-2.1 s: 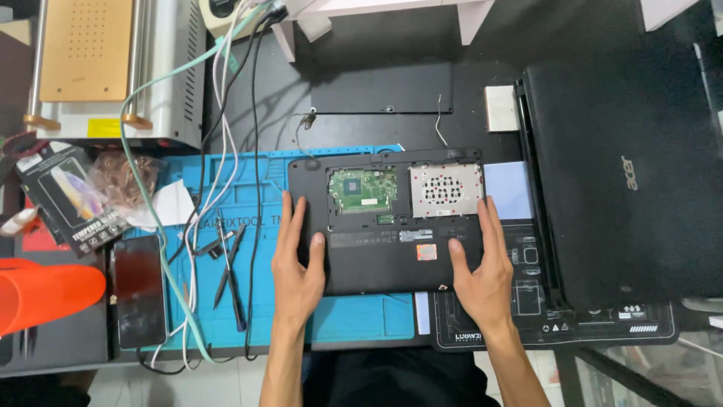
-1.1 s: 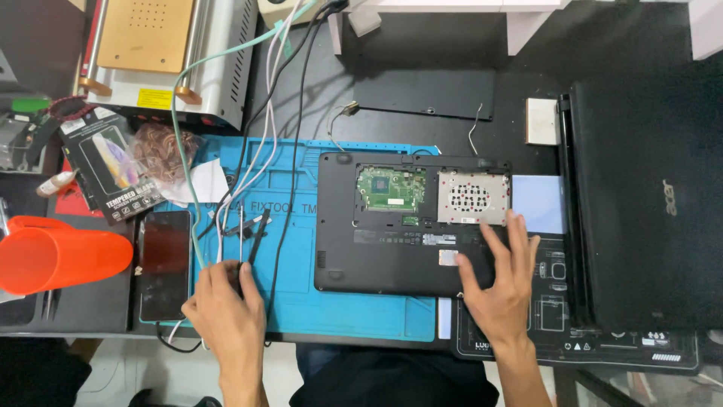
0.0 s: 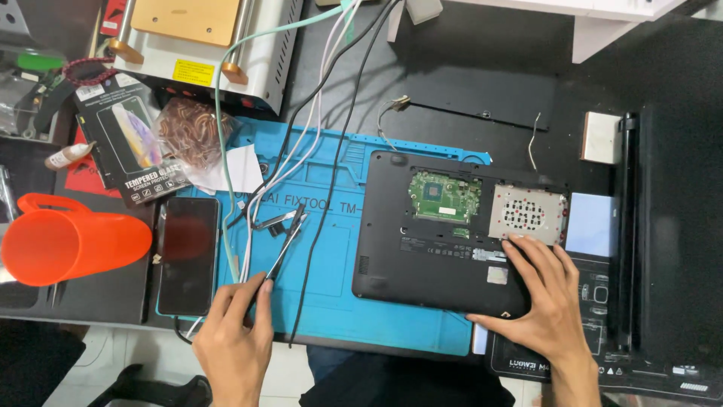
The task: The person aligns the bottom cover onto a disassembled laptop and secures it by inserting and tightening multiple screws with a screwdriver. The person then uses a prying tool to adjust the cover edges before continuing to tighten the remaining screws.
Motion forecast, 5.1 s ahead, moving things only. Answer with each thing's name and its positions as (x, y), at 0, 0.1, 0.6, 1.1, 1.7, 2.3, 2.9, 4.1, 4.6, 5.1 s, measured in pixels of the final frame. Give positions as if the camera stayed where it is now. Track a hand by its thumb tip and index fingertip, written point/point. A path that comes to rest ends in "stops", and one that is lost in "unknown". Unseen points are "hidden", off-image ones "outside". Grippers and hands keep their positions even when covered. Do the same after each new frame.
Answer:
black-handled screwdriver: (271, 272) (274, 270) (278, 266) (306, 271) (307, 267) (232, 283) (290, 272) (318, 265) (318, 256) (318, 256)
black pen-shaped prying tool: (287, 240) (287, 240) (287, 240) (287, 240) (287, 240) (287, 240) (287, 240) (287, 240) (286, 237) (269, 244)
left hand: (266, 285)/(260, 276) (269, 284)/(263, 275) (270, 283)/(265, 274) (300, 286)/(293, 273) (302, 277)/(296, 268) (230, 290)/(220, 282) (283, 283)/(278, 273) (315, 275)/(312, 268) (282, 259)/(271, 246) (261, 268)/(254, 266)
right hand: (474, 318)/(509, 245) (475, 317)/(510, 246) (471, 318)/(512, 252) (470, 314)/(501, 247) (467, 256)/(463, 223) (463, 237)/(461, 226) (463, 238)/(460, 229) outside/(479, 406) unknown

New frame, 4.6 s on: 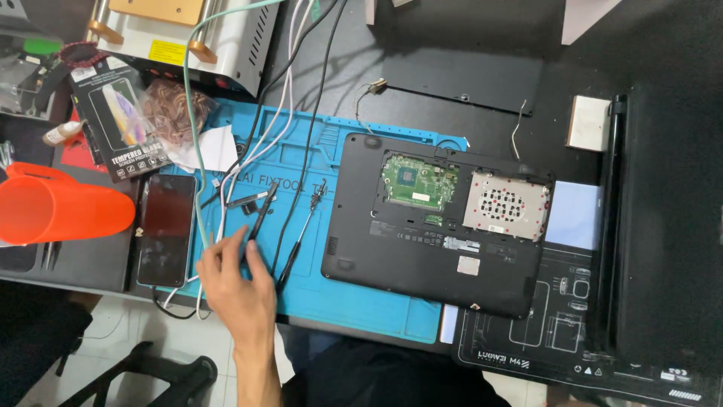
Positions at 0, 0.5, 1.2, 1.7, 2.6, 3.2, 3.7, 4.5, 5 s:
black-handled screwdriver: (298, 243) (298, 243) (298, 243) (298, 243) (315, 249) (360, 244) (364, 238) (371, 239) (365, 238)
black pen-shaped prying tool: (259, 223) (246, 231) (264, 233) stops
left hand: (258, 245)/(247, 233) (240, 255)/(234, 253) (239, 213)/(230, 205) (219, 226)/(216, 211) (311, 257)/(307, 249) (360, 251)/(358, 240) (363, 243)/(362, 234) (369, 250)/(377, 230) (363, 248)/(366, 231)

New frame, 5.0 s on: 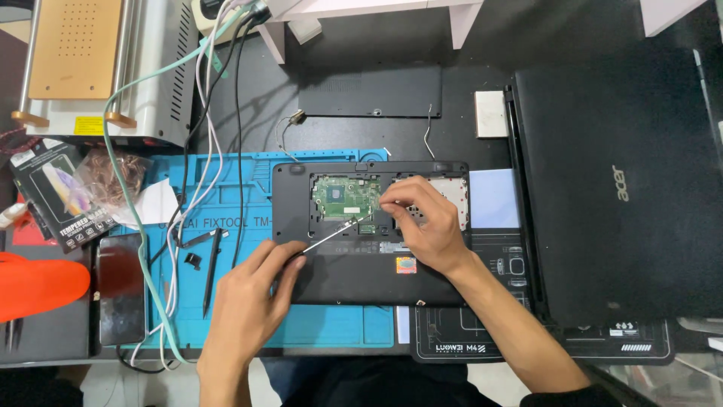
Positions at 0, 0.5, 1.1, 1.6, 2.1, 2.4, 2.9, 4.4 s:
black-handled screwdriver: (303, 252) (301, 257) (300, 257) (261, 248) (275, 239) (277, 239) (225, 270) hidden
black laptop bottom cover panel: (371, 92) (371, 92) (371, 92) (371, 92) (371, 92) (371, 92) hidden (386, 79)
left hand: (300, 262)/(301, 245) (290, 275)/(286, 258) (282, 281)/(278, 260) (215, 292)/(246, 252) (241, 276)/(263, 252) (238, 275)/(256, 248) (217, 285)/(210, 281) (314, 84)/(303, 65)
right hand: (386, 206)/(387, 199) (383, 216)/(385, 203) (376, 227)/(375, 219) (361, 249)/(358, 223) (361, 255)/(356, 223) (361, 254)/(357, 223) (360, 248)/(356, 219) (488, 70)/(476, 66)

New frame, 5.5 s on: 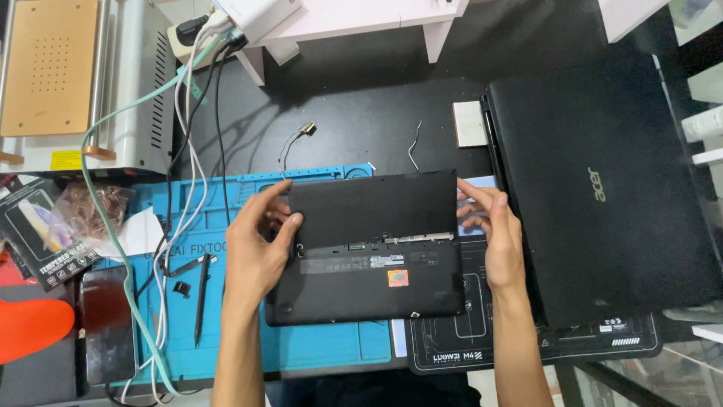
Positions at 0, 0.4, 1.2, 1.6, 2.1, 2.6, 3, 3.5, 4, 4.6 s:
left hand: (299, 218)/(289, 182) (300, 223)/(292, 188) (305, 223)/(300, 190) (306, 222)/(301, 190) (317, 237)/(318, 192) (340, 238)/(318, 192) (348, 243)/(343, 196) (398, 232)/(399, 184) (400, 216)/(399, 179) (425, 176)/(408, 166)
right hand: (506, 193)/(457, 183) (456, 216)/(455, 191) (451, 226)/(455, 200) (443, 224)/(441, 187) (417, 228)/(432, 186) (414, 228)/(429, 185) (414, 228)/(427, 184) (416, 224)/(431, 182) (443, 178)/(448, 167) (440, 179)/(444, 167)

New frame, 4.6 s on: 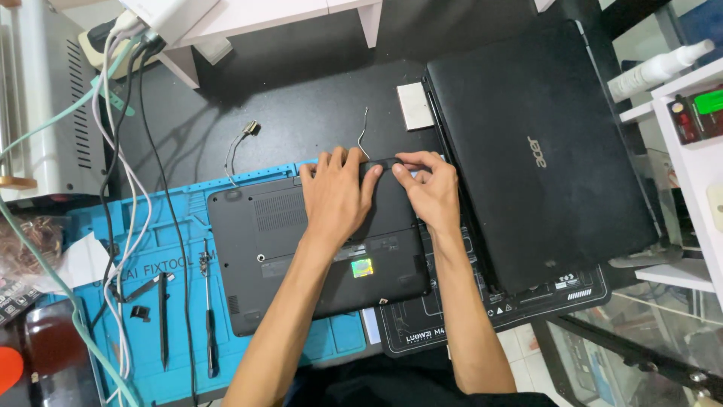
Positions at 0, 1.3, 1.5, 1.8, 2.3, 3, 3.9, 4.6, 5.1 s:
black-handled screwdriver: (209, 308) (209, 308) (209, 308) (209, 308) (209, 308) (171, 323) (241, 301) (247, 280) (244, 269)
left hand: (379, 169)/(361, 161) (289, 261)/(257, 226) (285, 260)/(259, 225) (295, 284)/(269, 248) (263, 305)/(238, 279) (180, 334)/(168, 335) (232, 316)/(225, 309) (237, 297)/(230, 289) (229, 293)/(224, 278)
right hand: (396, 169)/(399, 156) (291, 248)/(277, 204) (286, 246)/(273, 202) (285, 256)/(271, 212) (279, 298)/(253, 259) (274, 287)/(264, 228) (377, 237)/(397, 187) (329, 232)/(323, 224) (327, 236)/(324, 227)

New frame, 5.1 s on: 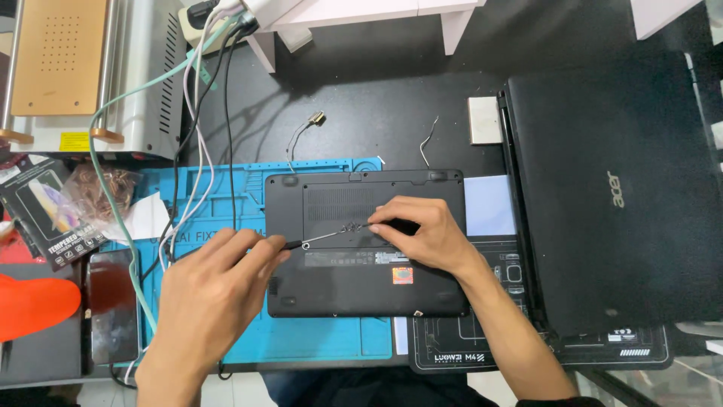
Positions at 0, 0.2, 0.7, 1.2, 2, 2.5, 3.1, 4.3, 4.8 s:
black-handled screwdriver: (303, 242) (303, 247) (273, 259) (338, 246) hidden hidden (439, 242) (337, 237) (337, 242)
left hand: (280, 262)/(278, 247) (266, 277)/(276, 253) (237, 291)/(254, 270) (294, 289)/(310, 263) (387, 270)/(384, 254) (380, 267)/(373, 254) (351, 263)/(358, 240) (296, 252)/(287, 238) (300, 254)/(290, 245)
right hand: (376, 228)/(374, 218) (370, 237)/(365, 215) (365, 262)/(351, 222) (383, 284)/(364, 203) (386, 256)/(369, 199) (384, 258)/(370, 200) (387, 261)/(374, 209) (392, 241)/(395, 224) (392, 239)/(388, 225)

